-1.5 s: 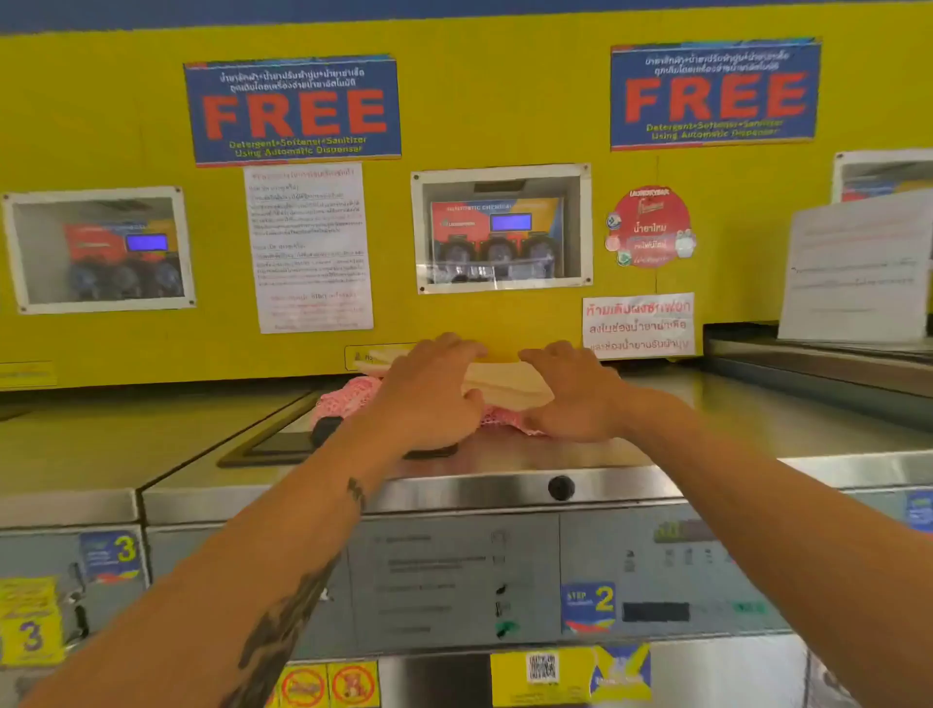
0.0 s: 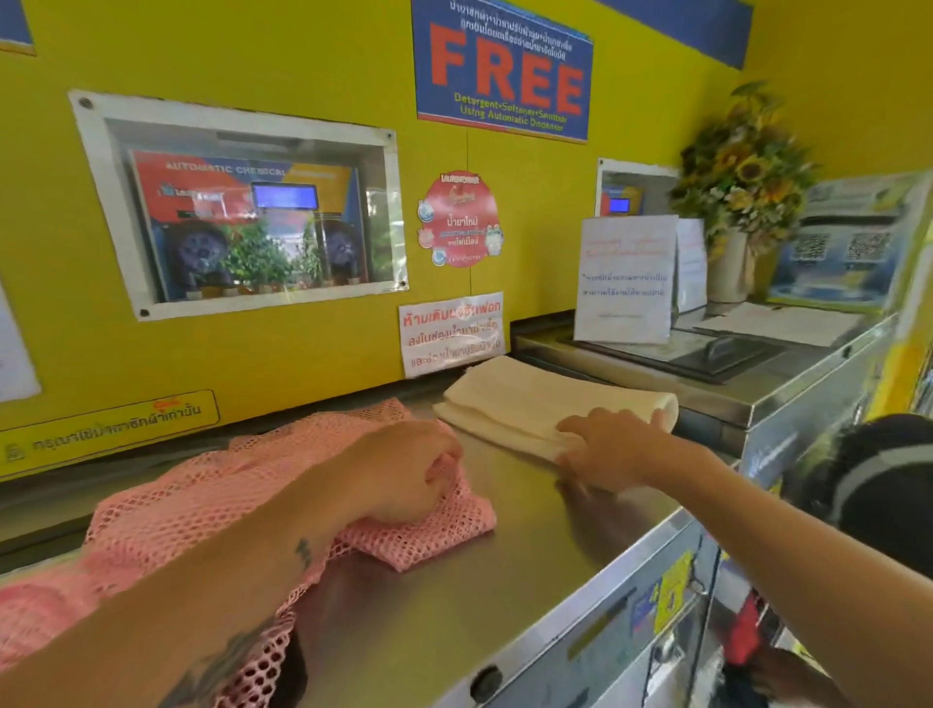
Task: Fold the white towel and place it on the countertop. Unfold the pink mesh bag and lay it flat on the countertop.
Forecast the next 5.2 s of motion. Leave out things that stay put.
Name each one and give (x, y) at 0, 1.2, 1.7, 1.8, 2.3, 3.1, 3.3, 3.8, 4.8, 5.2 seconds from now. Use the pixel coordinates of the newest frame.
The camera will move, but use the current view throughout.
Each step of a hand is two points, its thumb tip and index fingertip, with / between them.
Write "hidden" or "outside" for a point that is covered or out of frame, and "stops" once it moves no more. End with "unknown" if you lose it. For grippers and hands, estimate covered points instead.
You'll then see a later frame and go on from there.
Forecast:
white towel: (547, 406) (484, 430) stops
pink mesh bag: (233, 504) (132, 628) (254, 528) (259, 525) (233, 549) (127, 580) (148, 573) (174, 593) (279, 540) (300, 529)
pink mesh bag: (430, 526) (388, 474) (507, 386) (530, 381) (564, 397) (455, 389) stops
left hand: (451, 471)/(469, 456) (260, 474)/(287, 443) (348, 400)/(368, 370) (362, 432)/(375, 400) (325, 454)/(339, 422) (135, 435)/(144, 436) (150, 429)/(136, 478) (154, 484)/(172, 465) (200, 525)/(181, 493) (156, 513)/(99, 556)
right hand: (553, 459)/(555, 429) (338, 477)/(328, 426) (466, 358)/(459, 343) (505, 378)/(500, 355) (537, 395)/(547, 377) (295, 397)/(301, 408) (323, 420)/(352, 443) (288, 461)/(265, 446) (299, 475)/(270, 450) (305, 490)/(293, 441)

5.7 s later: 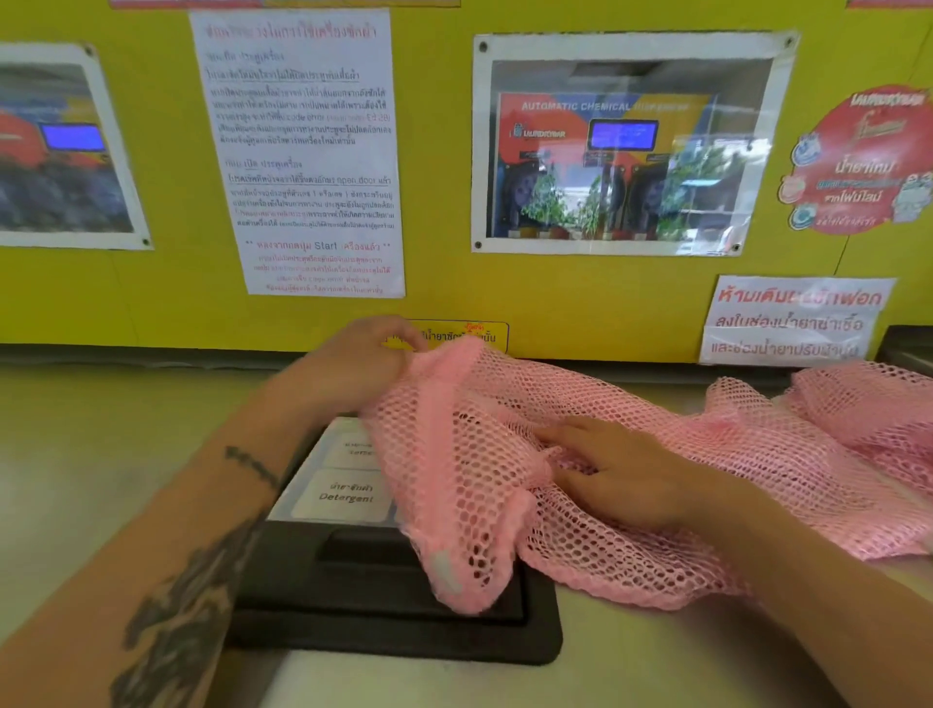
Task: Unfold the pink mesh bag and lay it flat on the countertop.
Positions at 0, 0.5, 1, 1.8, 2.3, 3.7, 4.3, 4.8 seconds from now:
pink mesh bag: (598, 467) (537, 496) (554, 509) (515, 518) (505, 528) (495, 526) (507, 518) (494, 523)
left hand: (419, 361)/(431, 356) (298, 454)/(253, 458) (278, 397)/(274, 416) (233, 565)/(242, 529) (400, 450)/(400, 409) (474, 411)/(476, 400) (496, 408)/(499, 365) (504, 426)/(467, 369)
right hand: (543, 464)/(530, 426) (463, 507)/(447, 454) (458, 516)/(444, 468) (432, 615)/(401, 500) (492, 502)/(484, 443) (633, 398)/(623, 395) (660, 431)/(654, 404) (621, 424)/(635, 383)

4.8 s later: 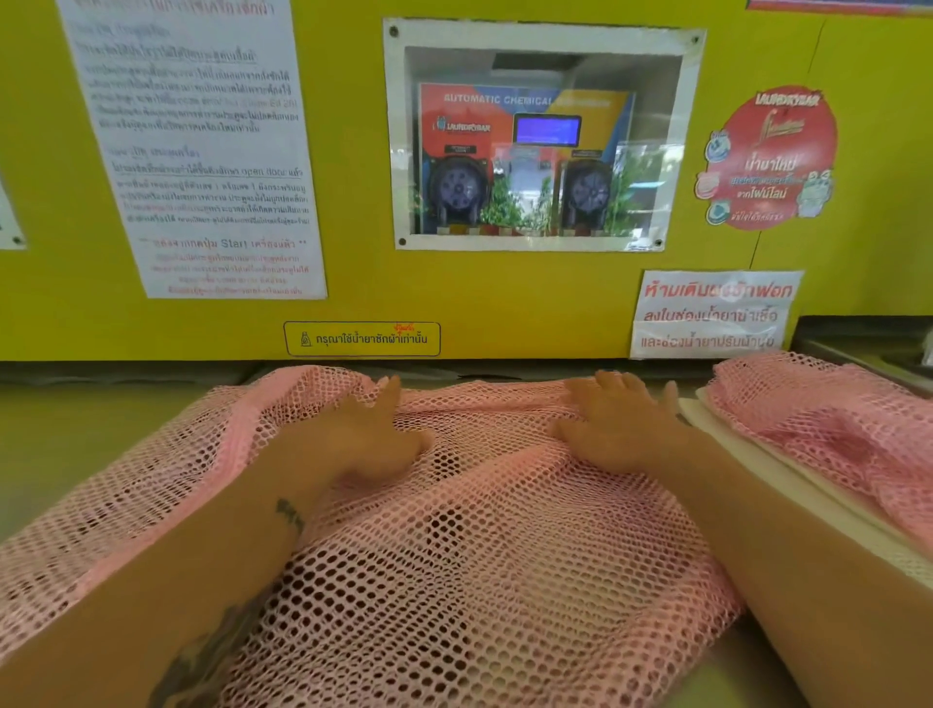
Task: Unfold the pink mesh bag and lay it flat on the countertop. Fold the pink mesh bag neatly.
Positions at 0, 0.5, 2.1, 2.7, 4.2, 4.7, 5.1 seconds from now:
pink mesh bag: (423, 533) (423, 533) (342, 570) (372, 541) (377, 566) stops
left hand: (430, 432)/(394, 372) (474, 450)/(462, 412) (140, 424)/(133, 433) (176, 391)/(175, 384) (365, 455)/(355, 408) (359, 499)/(362, 452) (631, 428)/(658, 411)
right hand: (550, 423)/(567, 380) (554, 434)/(563, 389) (332, 516)/(309, 440) (223, 476)/(272, 421) (479, 499)/(494, 432) (615, 523)/(591, 429) unknown

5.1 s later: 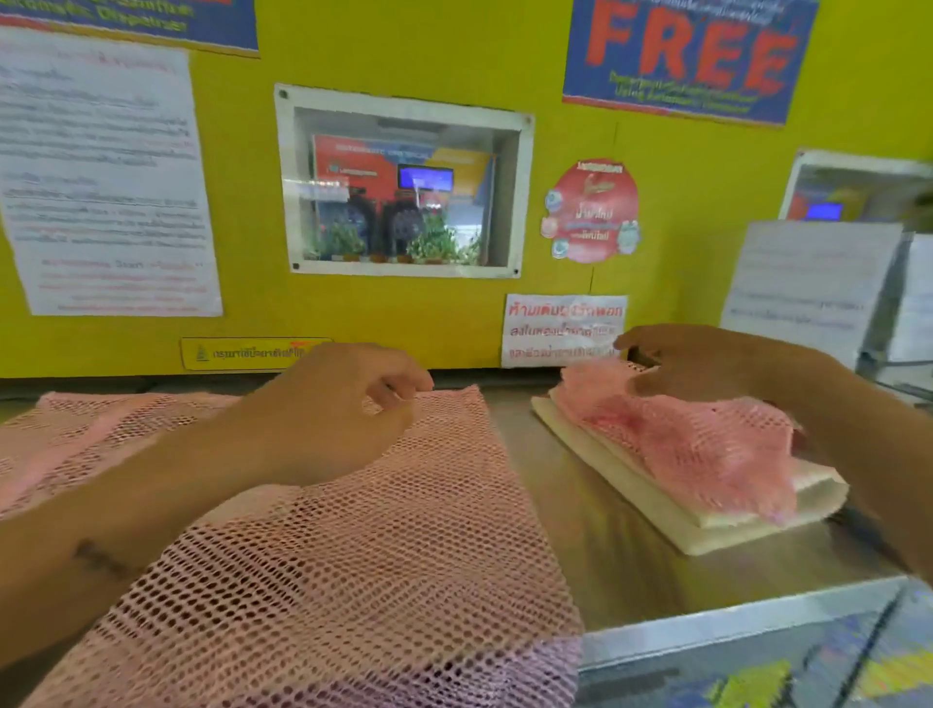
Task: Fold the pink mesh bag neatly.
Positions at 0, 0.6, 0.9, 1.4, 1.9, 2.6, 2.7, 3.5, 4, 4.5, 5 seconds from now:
pink mesh bag: (611, 409) (639, 413) (598, 408) (494, 442) (442, 445) (389, 453) (386, 455) (372, 435) (251, 461) (300, 469) (333, 475)
left hand: (430, 401)/(451, 389) (614, 385)/(581, 335) (507, 318)/(524, 278) (455, 396)/(427, 340) (277, 359)/(290, 376) (251, 400)/(224, 336) (217, 379)/(192, 346) (107, 347)/(122, 302) outside (196, 426)/(216, 393) (152, 427)/(183, 385)

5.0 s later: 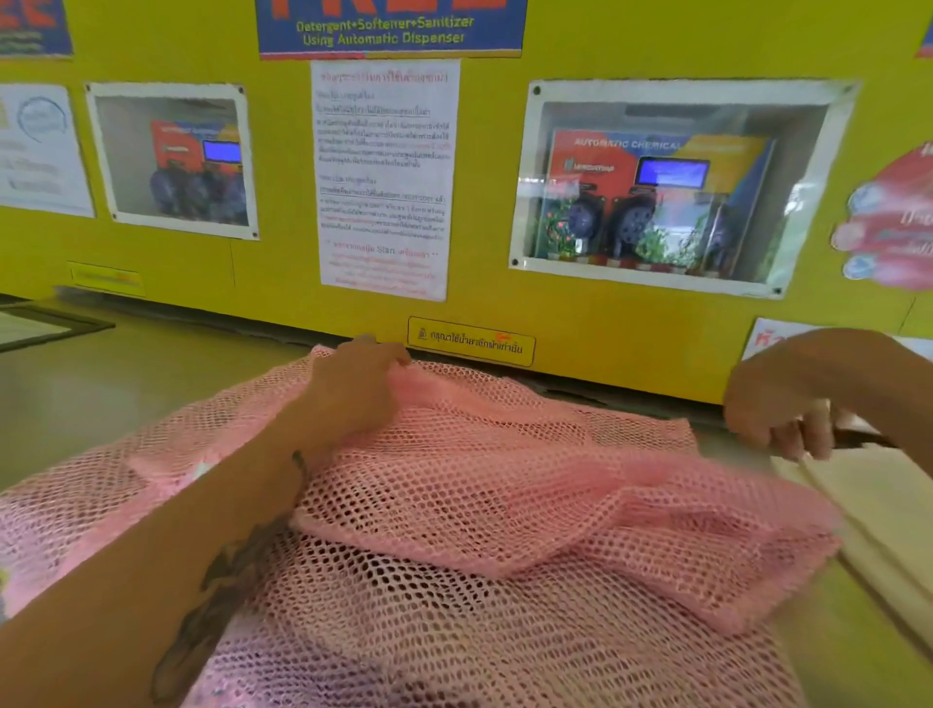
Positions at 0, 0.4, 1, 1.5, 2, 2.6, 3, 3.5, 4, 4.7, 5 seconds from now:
pink mesh bag: (525, 482) (464, 468) (417, 432) (352, 392) (344, 433) (445, 429) (460, 418) (463, 487) (489, 426) (485, 516) (460, 507)
left hand: (385, 391)/(412, 360) (319, 366)/(339, 346) (212, 398)/(216, 398) (74, 316)/(78, 322) (203, 408)/(223, 399) (436, 466)/(435, 440) (371, 353)/(385, 358) (305, 355)/(338, 374) (245, 459)/(239, 483) (535, 375)/(555, 383) (648, 433)/(599, 397)
right hand: (743, 434)/(752, 441) (515, 369)/(506, 369) (444, 293)/(442, 290) (385, 281)/(388, 269) (366, 355)/(356, 342) (554, 461)/(546, 446) (587, 398)/(586, 406) (591, 515)/(573, 481) (614, 340)/(614, 320) (643, 391)/(620, 390) (644, 381)/(631, 401)

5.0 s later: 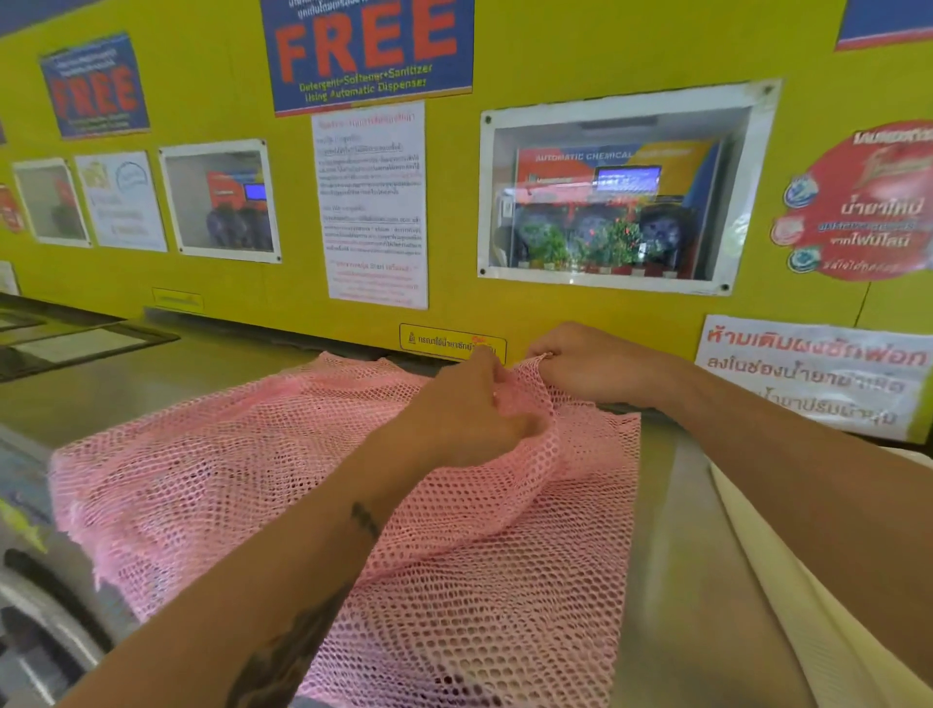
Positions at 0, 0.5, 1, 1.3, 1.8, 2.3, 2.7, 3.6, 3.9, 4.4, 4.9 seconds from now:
pink mesh bag: (379, 474) (385, 467) (382, 472) (411, 472) (405, 494) (407, 503) (370, 469) (290, 450) (311, 463) (371, 481) (343, 492)
left hand: (540, 416)/(508, 386) (548, 405)/(508, 366) (479, 359)/(496, 366) (526, 361)/(540, 368) (505, 430)/(499, 400) (454, 460)/(461, 439) (329, 358)/(345, 352) (239, 378)/(240, 356) (300, 405)/(302, 387) (397, 396)/(414, 374) (569, 536)/(513, 534)
right hand: (553, 373)/(545, 391) (525, 404)/(509, 386) (586, 411)/(597, 423) (645, 301)/(626, 295) (619, 392)/(618, 400) (569, 369)/(573, 372) (474, 361)/(473, 364) (351, 348)/(356, 355) (358, 372)/(363, 372) (557, 377)/(556, 367) (613, 410)/(620, 415)

